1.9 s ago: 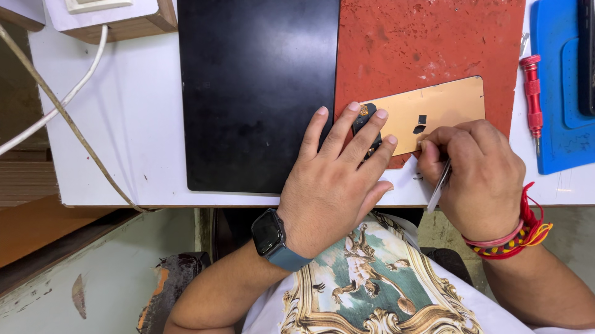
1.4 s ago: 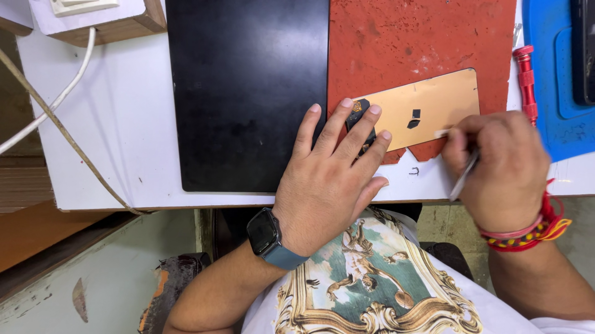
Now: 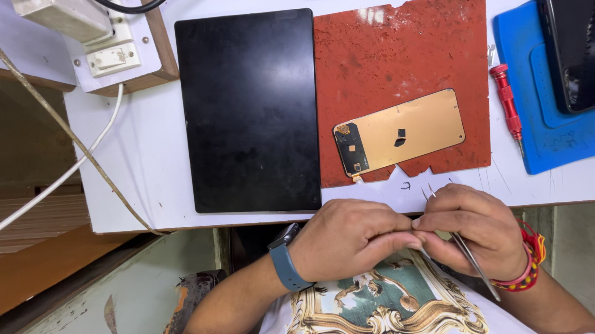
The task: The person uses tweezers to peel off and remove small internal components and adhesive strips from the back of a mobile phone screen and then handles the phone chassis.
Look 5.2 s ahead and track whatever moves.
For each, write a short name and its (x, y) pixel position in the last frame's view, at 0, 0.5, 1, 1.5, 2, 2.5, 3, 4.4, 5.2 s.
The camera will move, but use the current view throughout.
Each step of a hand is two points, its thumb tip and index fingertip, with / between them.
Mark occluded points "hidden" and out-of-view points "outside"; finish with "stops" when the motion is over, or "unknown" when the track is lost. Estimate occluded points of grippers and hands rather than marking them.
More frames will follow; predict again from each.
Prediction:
curved metal tweezers: (463, 245) (511, 205) (483, 201) (488, 172) (468, 152) (473, 154) (481, 151) (411, 143) (407, 146)
irregular black adhesive patch: (400, 142) (400, 142) (400, 142) (400, 142) (400, 142) (402, 141) (408, 150) (350, 127) (350, 126)
left hand: (417, 245)/(412, 233) (386, 240)/(402, 230) (366, 248)/(389, 229) (342, 197)/(345, 176) (343, 196)/(345, 175) (343, 196)/(345, 175) (344, 194)/(344, 174) (332, 161)/(329, 133) (331, 156)/(332, 127)
right hand: (419, 234)/(422, 221) (502, 184)/(482, 172) (457, 171)/(481, 165) (450, 158)/(478, 154) (437, 148)/(456, 140) (439, 148)/(460, 145) (449, 148)/(470, 145) (378, 131)/(397, 130) (373, 130)/(393, 128)

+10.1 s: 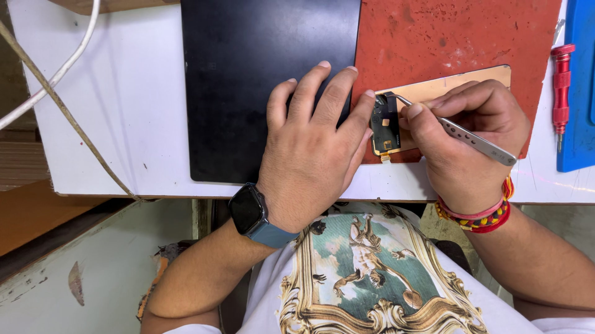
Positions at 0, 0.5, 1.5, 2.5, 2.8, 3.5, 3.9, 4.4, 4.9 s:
curved metal tweezers: (456, 131) (454, 130) (449, 133) (414, 149) (421, 151) (556, 175) (474, 180) (465, 173) (468, 169)
right hand: (416, 108)/(443, 111) (414, 105)/(442, 108) (414, 110)/(440, 109) (403, 126)/(384, 94) (407, 120)/(389, 88) (508, 150)/(533, 152) (446, 166)/(469, 165) (437, 156)/(460, 161) (447, 155)/(462, 157)

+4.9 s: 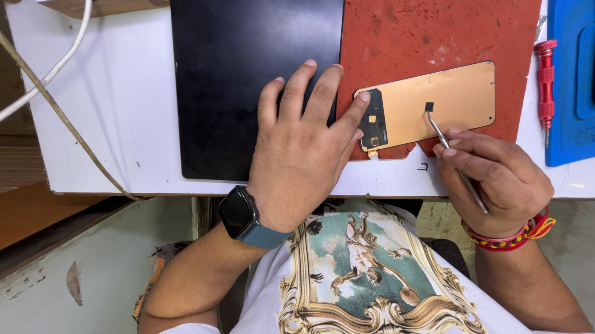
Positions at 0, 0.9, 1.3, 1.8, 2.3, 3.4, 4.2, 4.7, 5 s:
curved metal tweezers: (457, 163) (448, 164) (445, 164) (457, 160) (473, 151) (473, 161) (459, 196) stops
small square black adhesive patch: (430, 107) (430, 107) (430, 105) (432, 104) (432, 104) hidden hidden (401, 179) (404, 175)
left hand: (358, 134)/(364, 98) (358, 135)/(362, 97) (357, 133)/(363, 97) (358, 133)/(361, 98) (365, 166)/(371, 127) (377, 182)/(381, 147) (405, 191)/(403, 182) (396, 177)/(394, 181) (396, 182)/(393, 184)
right hand: (437, 151)/(451, 152) (427, 149)/(440, 156) (425, 153)/(435, 154) (438, 145)/(445, 149) (444, 124)/(460, 119) (441, 134)/(453, 130) (402, 183)/(410, 183) (397, 184)/(407, 186) (402, 182)/(409, 183)

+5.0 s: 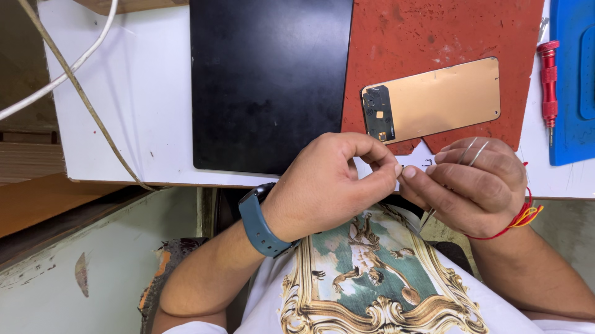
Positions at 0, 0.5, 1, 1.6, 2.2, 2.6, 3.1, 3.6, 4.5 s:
curved metal tweezers: (452, 186) (510, 209) (463, 215) (456, 201) (432, 183) (437, 175) stops
small square black adhesive patch: (403, 168) (395, 170) (396, 172) (398, 155) (381, 142) stops
left hand: (394, 173)/(392, 176) (388, 173)/(383, 178) (389, 167)/(375, 172) (385, 153)/(382, 156) (377, 122)/(366, 103) (379, 123)/(364, 99) (381, 128)/(368, 96) stops
right hand: (401, 175)/(407, 175) (479, 200)/(482, 191) (425, 204)/(451, 201) (422, 189)/(441, 185) (405, 174)/(418, 170) (411, 168)/(421, 164) (412, 168)/(423, 164) (413, 169)/(420, 164) (419, 168)/(427, 164)

